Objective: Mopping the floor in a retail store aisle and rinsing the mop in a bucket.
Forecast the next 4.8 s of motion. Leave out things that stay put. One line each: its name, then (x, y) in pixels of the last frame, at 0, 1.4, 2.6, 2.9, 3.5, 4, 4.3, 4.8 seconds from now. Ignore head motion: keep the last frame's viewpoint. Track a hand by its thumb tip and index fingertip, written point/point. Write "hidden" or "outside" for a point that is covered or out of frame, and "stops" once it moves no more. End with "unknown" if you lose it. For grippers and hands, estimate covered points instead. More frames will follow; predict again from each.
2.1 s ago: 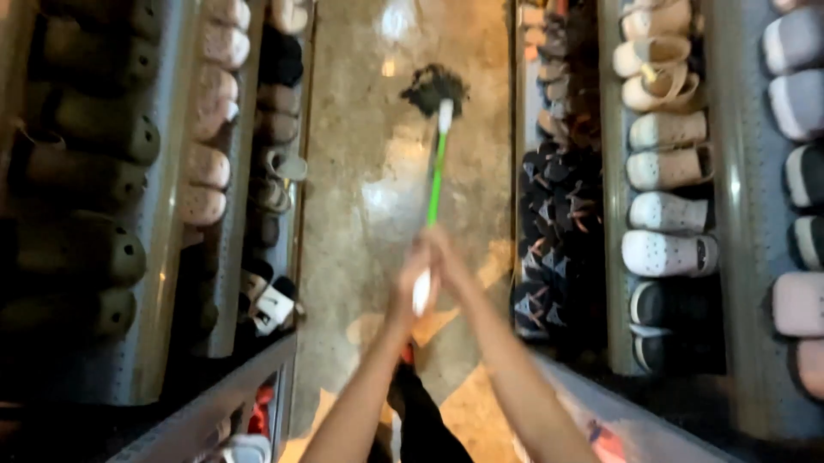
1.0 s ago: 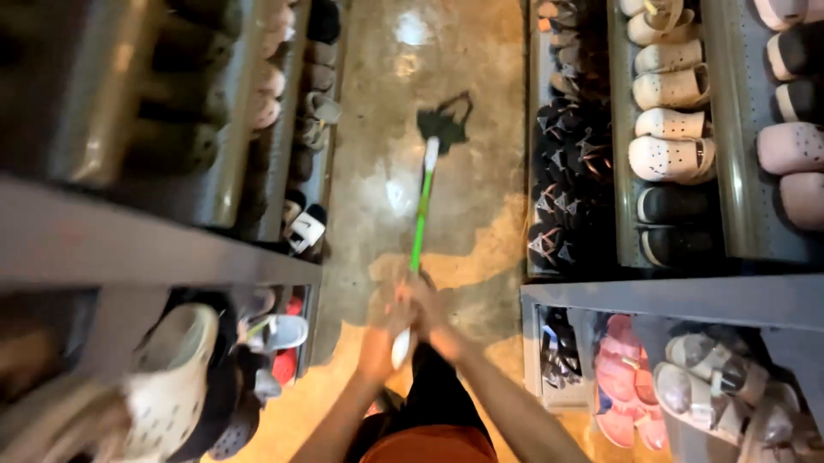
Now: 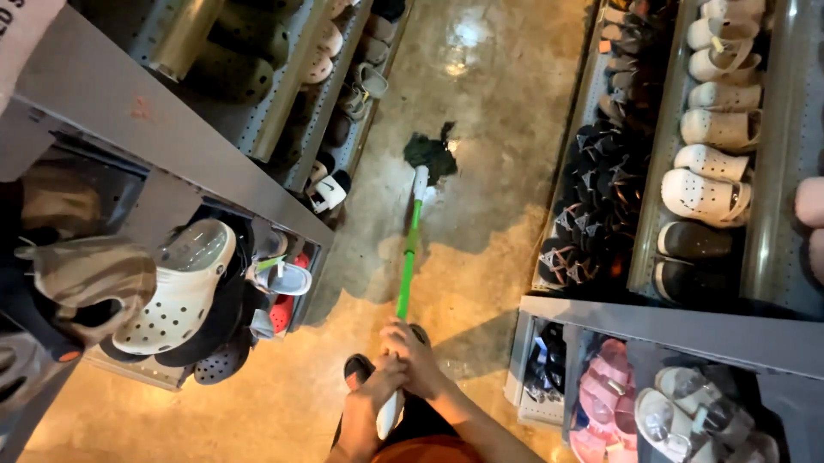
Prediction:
green-handled string mop: (412, 244) (318, 363) outside outside outside (353, 451) outside outside
left hand: (396, 379)/(406, 364) outside outside outside outside outside outside outside
right hand: (387, 350)/(389, 343) (305, 436)/(313, 432) outside outside outside outside outside outside

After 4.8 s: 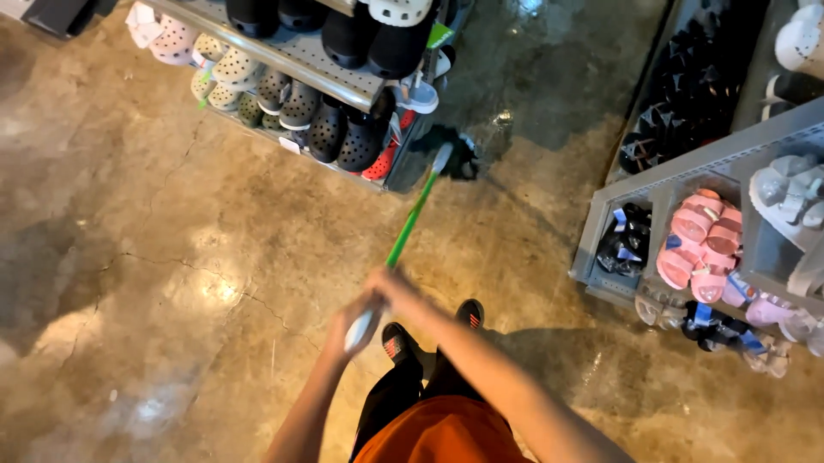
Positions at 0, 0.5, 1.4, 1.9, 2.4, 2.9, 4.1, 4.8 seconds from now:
green-handled string mop: (413, 217) (445, 247) (623, 144) (620, 87) (667, 7) outside (719, 18) (673, 66)
left hand: (379, 315)/(380, 304) (419, 370)/(418, 355) (588, 229)/(603, 212) (578, 157)/(583, 154) (619, 69)/(618, 70) (662, 43)/(655, 51) (674, 93)/(674, 93) (651, 116)/(649, 121)
right hand: (370, 296)/(372, 293) (405, 328)/(406, 329) (590, 216)/(613, 201) (591, 140)/(606, 140) (611, 40)/(620, 42) outside (699, 63)/(706, 59) (668, 118)/(673, 116)

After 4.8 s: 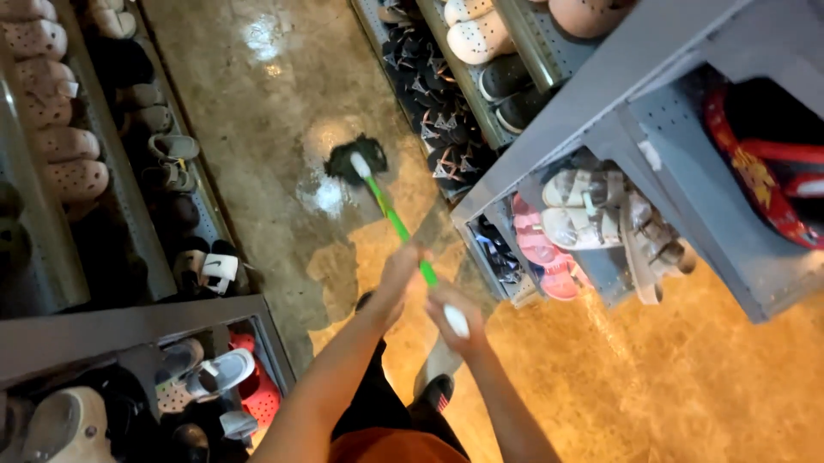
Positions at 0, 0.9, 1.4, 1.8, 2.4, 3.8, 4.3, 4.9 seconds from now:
green-handled string mop: (393, 217) (438, 292) (457, 332) (495, 396) (483, 398) outside outside outside
left hand: (420, 247)/(423, 250) (456, 336)/(455, 334) (479, 404)/(475, 399) (530, 450)/(524, 451) (526, 450)/(524, 454) outside outside outside
right hand: (432, 309)/(433, 304) (458, 425)/(458, 423) (467, 450)/(475, 443) outside outside outside outside outside

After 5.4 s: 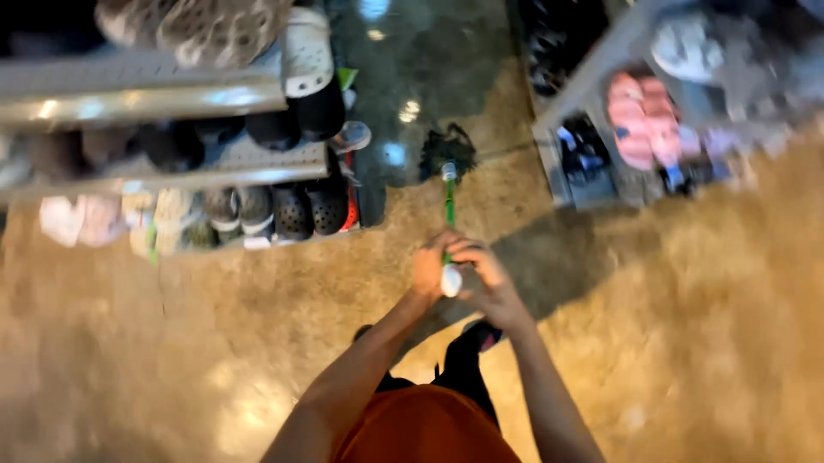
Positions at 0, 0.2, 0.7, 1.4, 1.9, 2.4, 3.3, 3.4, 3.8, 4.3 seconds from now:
green-handled string mop: (449, 206) (410, 214) (392, 262) (428, 317) (526, 332) (401, 369) (463, 416) (505, 421) outside outside
left hand: (471, 260)/(459, 240) (424, 277)/(409, 270) (359, 303)/(357, 292) (333, 360)/(324, 345) (470, 354)/(476, 348) (294, 395)/(296, 394) (370, 427)/(381, 427) (422, 425)/(434, 423) outside outside
right hand: (455, 281)/(460, 257) (416, 279)/(423, 241) (362, 291)/(364, 279) (367, 334)/(372, 326) (466, 331)/(473, 326) (322, 368)/(335, 371) (375, 398)/(383, 399) (422, 396)/(428, 399) (421, 447)/(427, 447) outside

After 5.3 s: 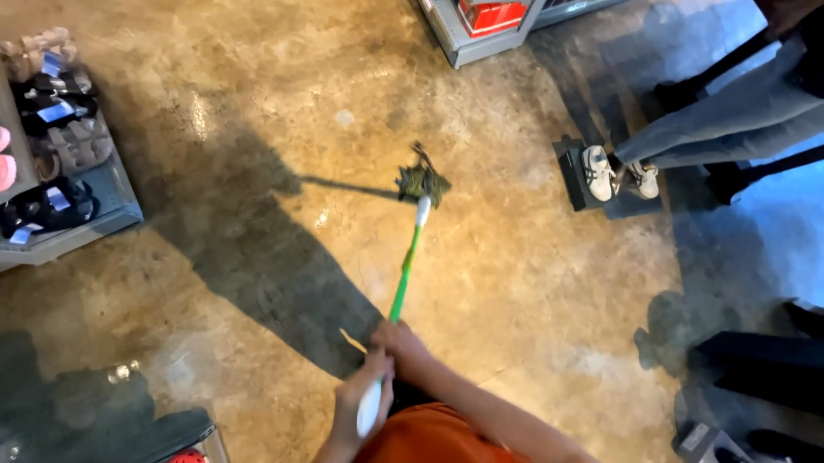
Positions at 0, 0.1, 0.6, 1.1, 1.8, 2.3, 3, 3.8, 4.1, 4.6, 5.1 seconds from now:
green-handled string mop: (407, 264) (409, 279) (432, 257) (482, 226) (548, 235) (506, 292) (402, 420) (513, 378) (538, 384) (548, 350) outside
left hand: (387, 367)/(388, 354) (387, 381)/(389, 372) (408, 338)/(409, 337) (451, 286)/(453, 278) (519, 303)/(521, 295) (475, 373)/(479, 365) outside outside outside (578, 452)/(579, 444) outside
right hand: (377, 349)/(380, 344) (379, 360)/(381, 356) (399, 321)/(401, 320) (437, 274)/(441, 272) (492, 297)/(496, 292) (450, 341)/(459, 338) outside/(372, 450) (490, 420)/(492, 420) (512, 423)/(513, 425) (540, 395)/(539, 388) outside

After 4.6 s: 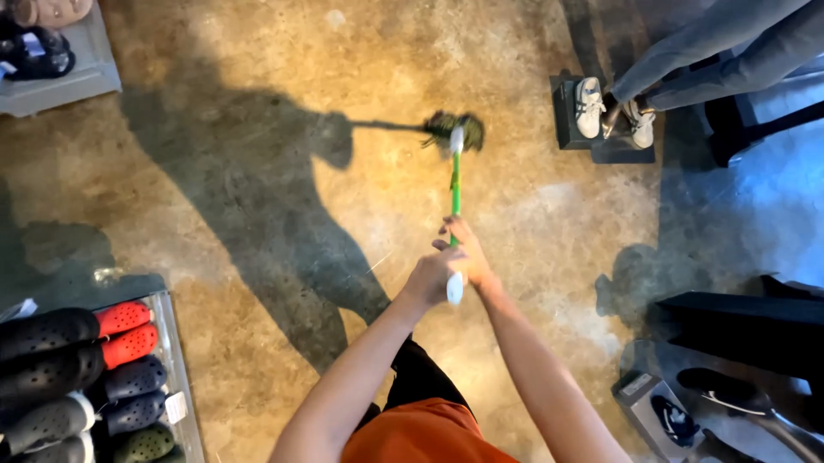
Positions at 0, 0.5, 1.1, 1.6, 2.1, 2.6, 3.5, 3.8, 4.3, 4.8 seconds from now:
green-handled string mop: (456, 186) (329, 350) (316, 297) (273, 284) (238, 365) (223, 373) (201, 363) (136, 332) outside (61, 436)
left hand: (463, 282)/(465, 273) outside (324, 425)/(325, 425) (279, 384)/(282, 383) outside outside (288, 457)/(284, 450) (171, 418)/(175, 418) outside outside
right hand: (446, 239)/(447, 234) (316, 443)/(317, 435) (339, 336)/(331, 347) (300, 317)/(294, 303) (271, 410)/(266, 390) (260, 427)/(261, 410) outside/(222, 454) (189, 378)/(195, 374) outside (146, 446)/(136, 439)

